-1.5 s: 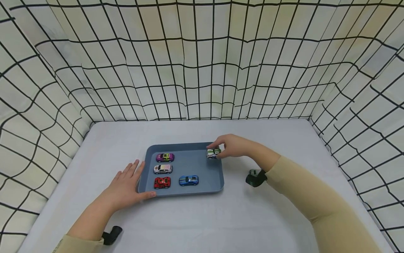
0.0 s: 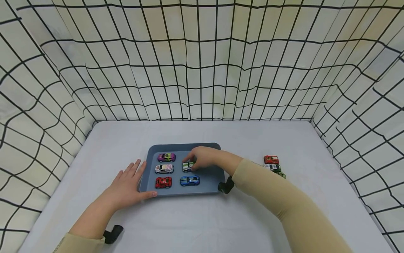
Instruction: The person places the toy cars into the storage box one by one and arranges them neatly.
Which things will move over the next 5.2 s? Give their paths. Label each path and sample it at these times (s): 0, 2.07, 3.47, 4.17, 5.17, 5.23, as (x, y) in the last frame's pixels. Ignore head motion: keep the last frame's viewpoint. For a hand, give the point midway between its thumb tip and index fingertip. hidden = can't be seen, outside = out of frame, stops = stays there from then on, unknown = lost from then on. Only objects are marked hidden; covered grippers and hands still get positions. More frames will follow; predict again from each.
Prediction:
mint green toy car: (258, 175) (258, 175) (255, 168) (226, 155) (193, 154) (193, 155)
right hand: (179, 166) (247, 168) (245, 168) (217, 155) (183, 155) (183, 155)

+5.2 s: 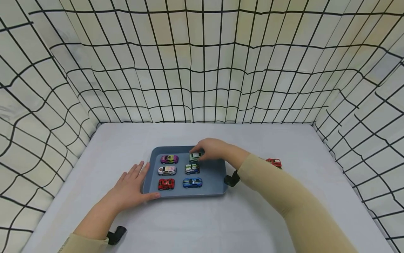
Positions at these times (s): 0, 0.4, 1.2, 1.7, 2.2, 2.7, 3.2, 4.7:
right hand: (186, 157) (186, 158) (183, 157) (186, 154) (208, 151) (239, 155) (261, 157) (265, 160)

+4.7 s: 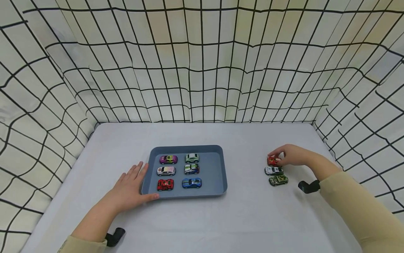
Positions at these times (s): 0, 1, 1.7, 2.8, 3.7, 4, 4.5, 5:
red-orange toy car: (274, 161) (258, 155) (224, 162) (213, 179) stops
right hand: (264, 160) (248, 155) (214, 161) (202, 179) (203, 178) (207, 173) (229, 165) (258, 167)

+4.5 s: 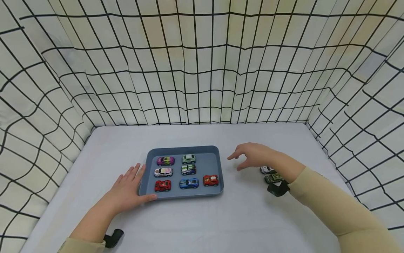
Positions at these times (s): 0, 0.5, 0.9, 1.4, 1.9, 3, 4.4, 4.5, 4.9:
white and black toy police car: (268, 169) (268, 169) (269, 168) (269, 168) (267, 168) (246, 161) (208, 168) stops
right hand: (225, 165) (253, 166) (259, 167) (259, 169) (257, 169) (235, 161) (197, 168) stops

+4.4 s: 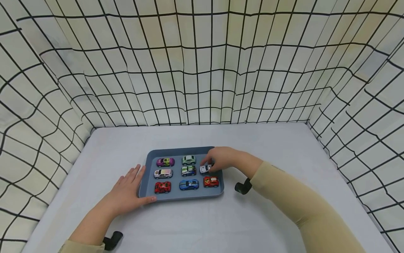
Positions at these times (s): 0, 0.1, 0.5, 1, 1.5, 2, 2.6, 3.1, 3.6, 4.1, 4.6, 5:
green camouflage toy car: (274, 179) (274, 179) (274, 179) (274, 179) (274, 179) (274, 179) (274, 179) (274, 178) (272, 176) (265, 171) (242, 162) (222, 156)
right hand: (197, 169) (197, 169) (198, 169) (199, 167) (210, 163) (239, 169) (262, 177) (263, 180) (261, 178) (254, 173) (232, 163) (212, 158)

